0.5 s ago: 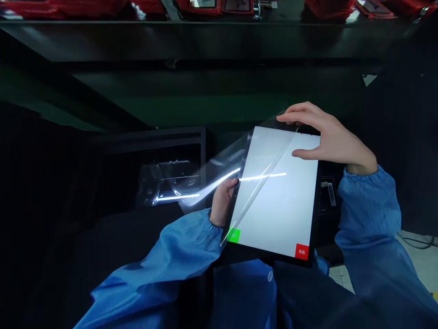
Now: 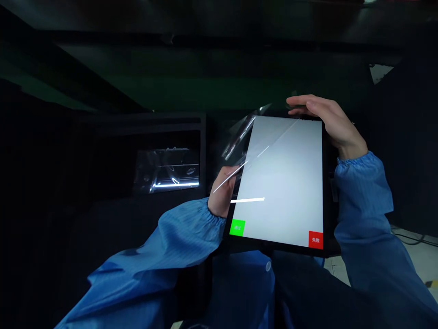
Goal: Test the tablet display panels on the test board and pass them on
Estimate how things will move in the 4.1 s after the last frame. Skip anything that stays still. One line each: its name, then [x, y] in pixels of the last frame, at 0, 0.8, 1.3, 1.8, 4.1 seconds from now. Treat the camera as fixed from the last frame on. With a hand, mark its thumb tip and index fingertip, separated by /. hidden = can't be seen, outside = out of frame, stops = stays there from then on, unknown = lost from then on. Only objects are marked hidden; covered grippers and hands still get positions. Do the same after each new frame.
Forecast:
tablet display panel: [281, 181] [281, 175] [278, 176] [280, 167] [274, 163]
clear protective film: [252, 154] [234, 147] [252, 140] [281, 164] [269, 161]
right hand: [300, 95]/[285, 103] [293, 107]/[273, 122] [326, 92]/[300, 116] [326, 156]/[318, 125] [306, 193]/[309, 194]

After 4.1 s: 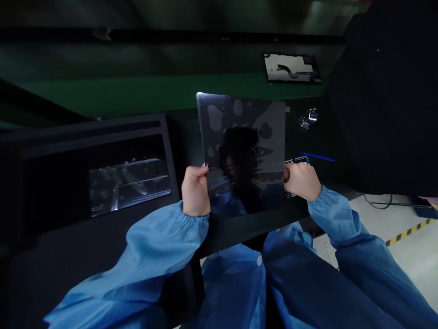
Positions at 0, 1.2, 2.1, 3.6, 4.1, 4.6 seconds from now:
tablet display panel: [243, 155] hidden [52, 72] hidden hidden hidden
tablet display panel: [109, 181] [109, 181] [104, 176] [253, 174] [246, 173] [241, 172]
right hand: [284, 181]/[287, 180] [283, 175]/[290, 183] [284, 173]/[291, 180] [250, 221]/[241, 200] [279, 193]/[279, 188] [282, 192]/[292, 169]

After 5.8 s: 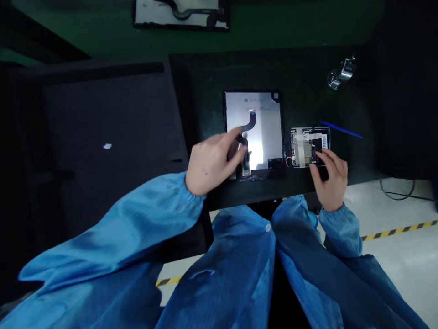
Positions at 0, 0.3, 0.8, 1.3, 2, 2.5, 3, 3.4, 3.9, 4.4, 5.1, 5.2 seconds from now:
left hand: [244, 146]/[241, 126] [254, 141]/[246, 130] [260, 148]/[262, 142] [285, 145]/[274, 148] [284, 141]/[278, 140] unknown
right hand: [311, 164]/[315, 153] [321, 154]/[319, 148] [315, 154]/[311, 149] [305, 146]/[301, 146] [278, 147]/[288, 149] [278, 145]/[288, 149] [280, 146]/[289, 149] [300, 141]/[303, 151] stops

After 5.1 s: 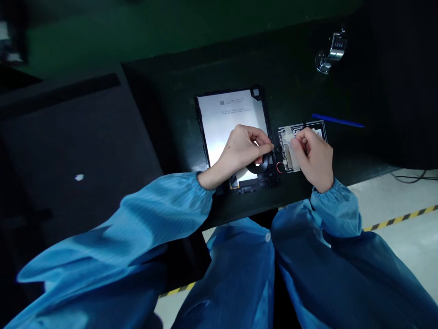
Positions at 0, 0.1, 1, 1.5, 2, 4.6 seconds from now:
left hand: [272, 148]/[272, 151] [272, 148]/[272, 150] [272, 150]/[273, 151] [272, 149]/[274, 150] [273, 148]/[274, 150] [171, 1]/[199, 39]
right hand: [293, 139]/[298, 149] [293, 139]/[298, 149] [287, 143]/[294, 147] [283, 144]/[293, 148] [284, 145]/[293, 148] [256, 174]/[247, 152]

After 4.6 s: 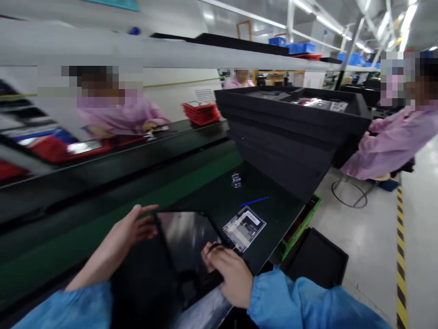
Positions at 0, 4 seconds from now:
tablet display panel: [192, 256] [167, 258]
left hand: [142, 208]/[156, 213] [107, 278]/[126, 275]
right hand: [208, 274]/[196, 260] [242, 219]/[239, 222]

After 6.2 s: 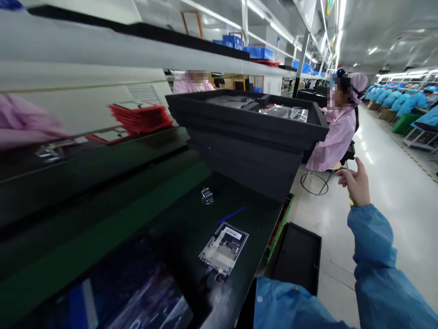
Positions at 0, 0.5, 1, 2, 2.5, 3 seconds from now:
tablet display panel: hidden hidden [119, 313] [136, 301] [117, 285] [140, 291]
right hand: [341, 170]/[353, 156] [311, 176]/[324, 162] [143, 247]/[143, 220] [155, 254]/[159, 236] [140, 264]/[156, 242] [158, 252]/[159, 234]

